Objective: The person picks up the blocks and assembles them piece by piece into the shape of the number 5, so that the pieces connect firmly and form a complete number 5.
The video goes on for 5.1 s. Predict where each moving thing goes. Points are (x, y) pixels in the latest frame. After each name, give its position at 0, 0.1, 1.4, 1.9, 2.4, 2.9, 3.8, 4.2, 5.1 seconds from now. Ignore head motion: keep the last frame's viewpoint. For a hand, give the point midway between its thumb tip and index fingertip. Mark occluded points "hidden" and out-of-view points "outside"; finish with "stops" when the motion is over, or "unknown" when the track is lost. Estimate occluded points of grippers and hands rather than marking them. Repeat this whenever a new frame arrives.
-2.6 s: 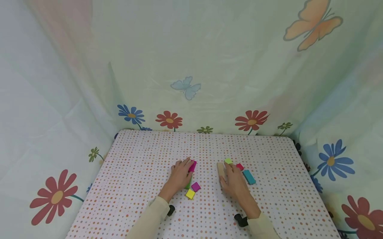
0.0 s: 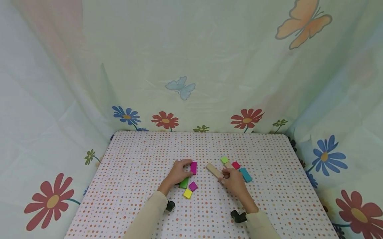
plain wooden plank: (230, 167) (230, 167) (230, 167) (230, 167) (230, 167) (230, 167) (233, 169) (233, 170) (220, 175)
green rectangular block: (184, 183) (184, 183) (184, 183) (184, 183) (184, 183) (184, 183) (184, 181) (185, 181) (202, 186)
left hand: (201, 166) (201, 166) (204, 168) (205, 169) (204, 167) (196, 165) (195, 181) (194, 181) (210, 186)
right hand: (230, 175) (230, 175) (227, 168) (226, 166) (226, 165) (240, 164) (245, 173) (245, 175) (234, 177)

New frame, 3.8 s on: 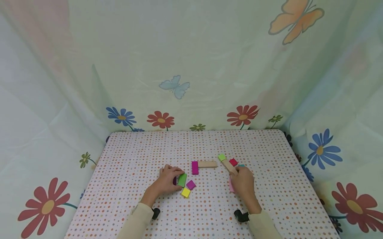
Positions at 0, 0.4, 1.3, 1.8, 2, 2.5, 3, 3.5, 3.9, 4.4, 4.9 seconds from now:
plain wooden plank: (230, 167) (230, 167) (217, 173) (213, 181) (213, 181) (213, 181) (212, 180) stops
green rectangular block: (182, 180) (182, 180) (199, 185) (197, 184) (196, 185) (196, 183) (196, 182) stops
left hand: (192, 180) (192, 180) (208, 184) (206, 184) (206, 185) (206, 185) (206, 182) (206, 181) (206, 181) (206, 181) (205, 176)
right hand: (242, 170) (242, 172) (231, 175) (227, 182) (227, 181) (229, 182) (227, 179) (224, 179) (224, 179) (224, 178) (226, 176)

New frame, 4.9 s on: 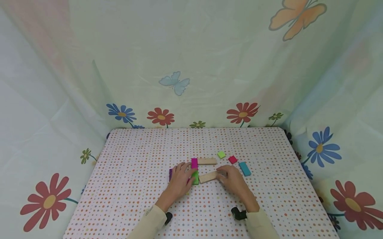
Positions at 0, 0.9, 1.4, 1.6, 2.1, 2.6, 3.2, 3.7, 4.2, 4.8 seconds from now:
small red square block: (233, 159) (232, 159) (233, 159) (232, 159) (232, 159) (232, 159) (222, 161) stops
left hand: (204, 173) (212, 176) stops
right hand: (225, 173) (242, 163) (243, 161) (243, 161) (242, 160) (242, 160) (233, 162) (230, 162) stops

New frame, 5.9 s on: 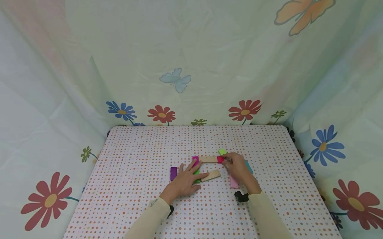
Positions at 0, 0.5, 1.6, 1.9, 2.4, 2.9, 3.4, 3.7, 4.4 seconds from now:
small lime square block: (223, 152) (223, 152) (223, 152) (225, 151) (226, 154) (226, 165) (224, 169) stops
right hand: (231, 158) (236, 151) (232, 152) (234, 150) (236, 154) (235, 166) (234, 169) stops

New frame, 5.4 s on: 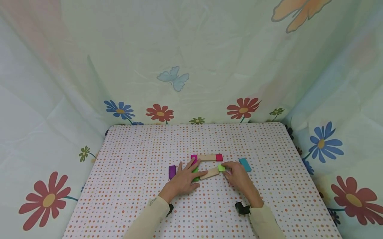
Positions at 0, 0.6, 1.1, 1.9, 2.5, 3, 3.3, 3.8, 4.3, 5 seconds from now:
teal rectangular block: (245, 165) (245, 165) (245, 164) (245, 164) (233, 178) (226, 187) (225, 186) (224, 186) (224, 187) (223, 184)
right hand: (232, 169) (242, 161) (252, 161) (253, 164) (241, 178) (233, 187) (232, 187) (232, 183) (233, 188) (231, 187)

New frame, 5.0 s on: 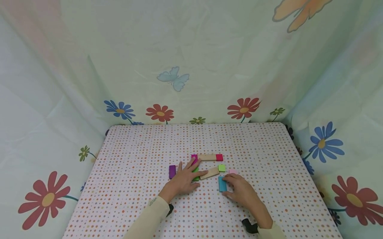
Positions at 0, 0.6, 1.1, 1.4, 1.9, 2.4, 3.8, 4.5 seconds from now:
right hand: (231, 187) (229, 187) (230, 185) (230, 183) (230, 183) (231, 183) (237, 177) (241, 179)

